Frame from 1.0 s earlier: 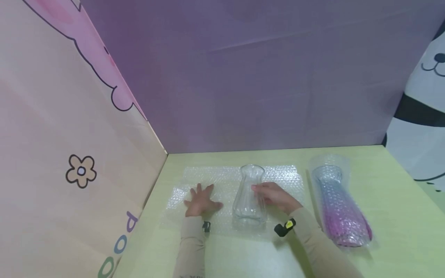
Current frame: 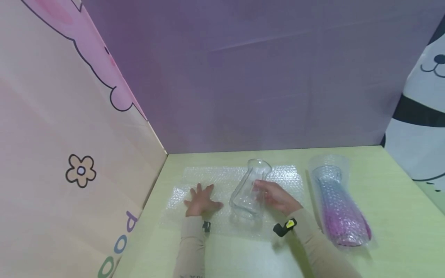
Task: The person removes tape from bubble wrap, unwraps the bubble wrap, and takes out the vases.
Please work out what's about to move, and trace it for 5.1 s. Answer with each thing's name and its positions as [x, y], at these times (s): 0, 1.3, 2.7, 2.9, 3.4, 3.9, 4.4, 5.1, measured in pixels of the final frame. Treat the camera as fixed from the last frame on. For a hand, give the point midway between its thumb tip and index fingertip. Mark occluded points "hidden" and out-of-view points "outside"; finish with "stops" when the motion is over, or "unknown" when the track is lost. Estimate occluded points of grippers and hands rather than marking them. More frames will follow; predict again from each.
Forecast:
clear glass vase: [251, 191] [250, 184] [250, 176] [249, 174] [246, 169] [246, 165] [247, 159] [249, 154]
right hand: [254, 184] [255, 179] [257, 173] [256, 170] [252, 165] [251, 160] [250, 157] [252, 150]

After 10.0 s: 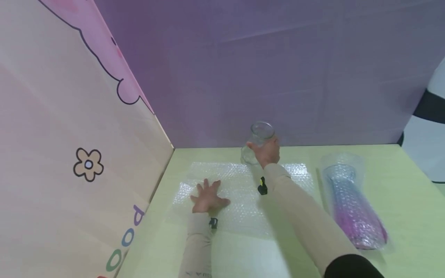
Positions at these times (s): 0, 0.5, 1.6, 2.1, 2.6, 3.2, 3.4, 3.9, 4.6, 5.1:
right hand: [261, 140] [258, 139] [253, 142] [261, 150] [276, 141] [331, 142] [344, 150] [372, 167] [370, 195] [363, 197]

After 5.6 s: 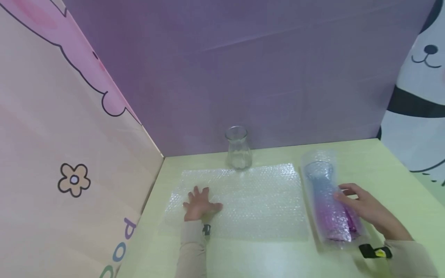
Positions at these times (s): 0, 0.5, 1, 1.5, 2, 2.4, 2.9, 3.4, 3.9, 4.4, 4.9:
blue and purple ribbed vase: [330, 202] [326, 202] [322, 201] [321, 201] [320, 200] stops
bubble wrap sheet with tape: [329, 198] [326, 199] [320, 198] [319, 196] stops
left hand: [216, 195] [243, 187] [299, 205] [316, 204] [320, 208] stops
right hand: [339, 190] [332, 189] [326, 188] [325, 188] [324, 189] [326, 191] [322, 184] [312, 187] [317, 186] stops

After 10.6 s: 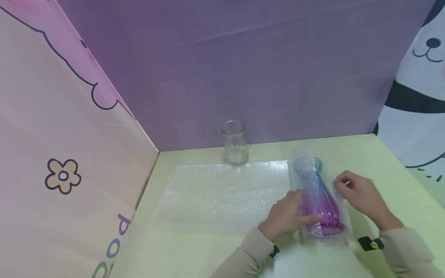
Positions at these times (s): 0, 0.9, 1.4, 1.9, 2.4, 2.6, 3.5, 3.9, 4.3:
bubble wrap sheet with tape: [321, 194] [332, 196] [336, 197] [339, 198] [341, 199] [340, 199] [340, 198] stops
right hand: [336, 182] [358, 187] [367, 189] [374, 192] [378, 200] [379, 202] [378, 195] [346, 196] [327, 192]

